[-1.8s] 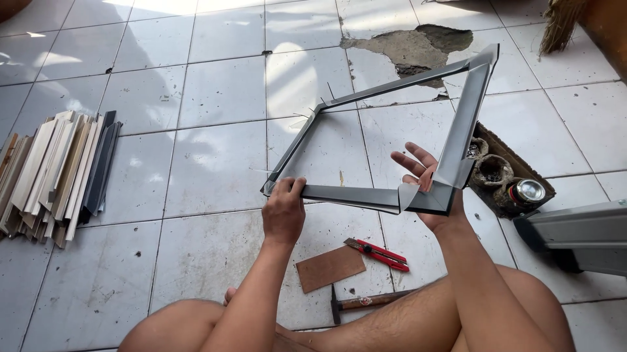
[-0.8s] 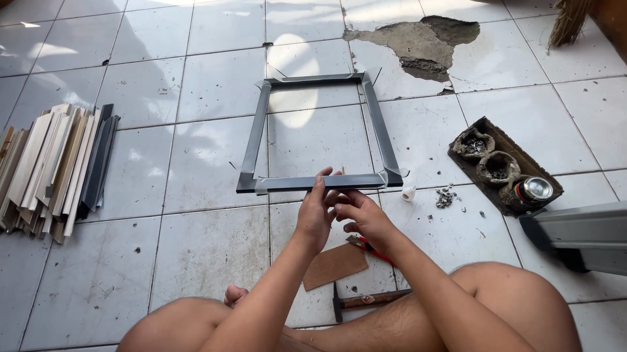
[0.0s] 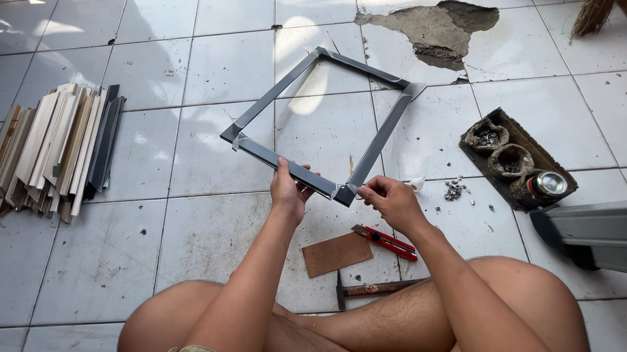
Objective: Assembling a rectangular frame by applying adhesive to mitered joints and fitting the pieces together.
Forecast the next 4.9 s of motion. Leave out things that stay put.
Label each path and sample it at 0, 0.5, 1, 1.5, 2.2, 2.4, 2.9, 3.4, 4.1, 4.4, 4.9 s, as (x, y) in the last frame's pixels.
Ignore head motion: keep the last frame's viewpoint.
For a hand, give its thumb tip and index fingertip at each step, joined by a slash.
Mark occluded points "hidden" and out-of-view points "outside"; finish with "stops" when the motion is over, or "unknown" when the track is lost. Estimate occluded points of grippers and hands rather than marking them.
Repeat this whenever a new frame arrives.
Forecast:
dark gray rectangular frame: (321, 122) (334, 121) (408, 72) (430, 89) (452, 123) (450, 122) (460, 136) (451, 154) (442, 161) stops
small white glue bottle: (416, 184) (416, 184) (416, 184) (416, 184) (416, 184) (416, 184) (416, 184) (372, 180) (360, 191) stops
left hand: (277, 159)/(290, 162) (284, 159)/(295, 161) (328, 175)/(319, 163) (326, 176)/(308, 151) (343, 192)/(335, 168) (344, 194)/(335, 170) (337, 192)/(332, 174) (336, 197)/(336, 178) stops
right hand: (360, 189)/(363, 198) (362, 174)/(357, 172) (361, 181)/(363, 171) (349, 192)/(350, 184) (347, 198)/(350, 189) (344, 198)/(347, 189) (421, 190)/(439, 169) (363, 183)/(359, 173) (355, 200)/(351, 190) stops

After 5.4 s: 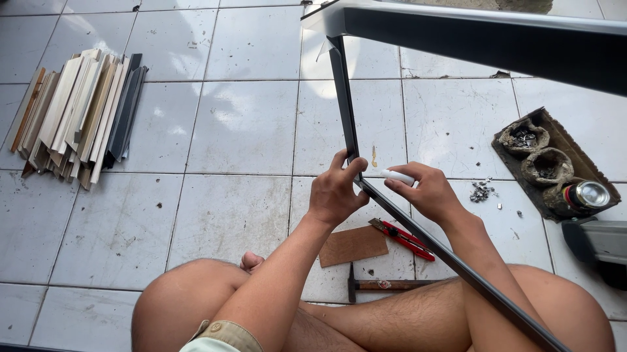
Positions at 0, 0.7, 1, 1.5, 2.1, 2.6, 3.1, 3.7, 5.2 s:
dark gray rectangular frame: (482, 156) (487, 108) (472, 86) (432, 69) (392, 105) stops
small white glue bottle: (398, 177) (434, 179) (433, 180) hidden hidden hidden hidden hidden hidden
left hand: (362, 187)/(362, 168) (362, 183)/(358, 163) (363, 182)/(356, 161) (350, 147)/(342, 146) (357, 163)/(344, 170) stops
right hand: (388, 182)/(388, 170) (439, 189)/(451, 164) (382, 188)/(379, 172) (415, 149)/(402, 156) (406, 152)/(396, 159) (407, 151)/(397, 159) stops

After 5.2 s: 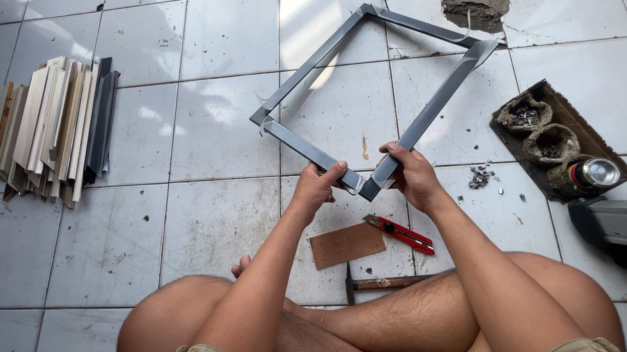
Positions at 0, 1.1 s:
dark gray rectangular frame: (372, 98) (385, 72)
left hand: (346, 163)/(334, 172) (409, 182)/(389, 145)
right hand: (391, 146)/(384, 149) (384, 163)/(386, 167)

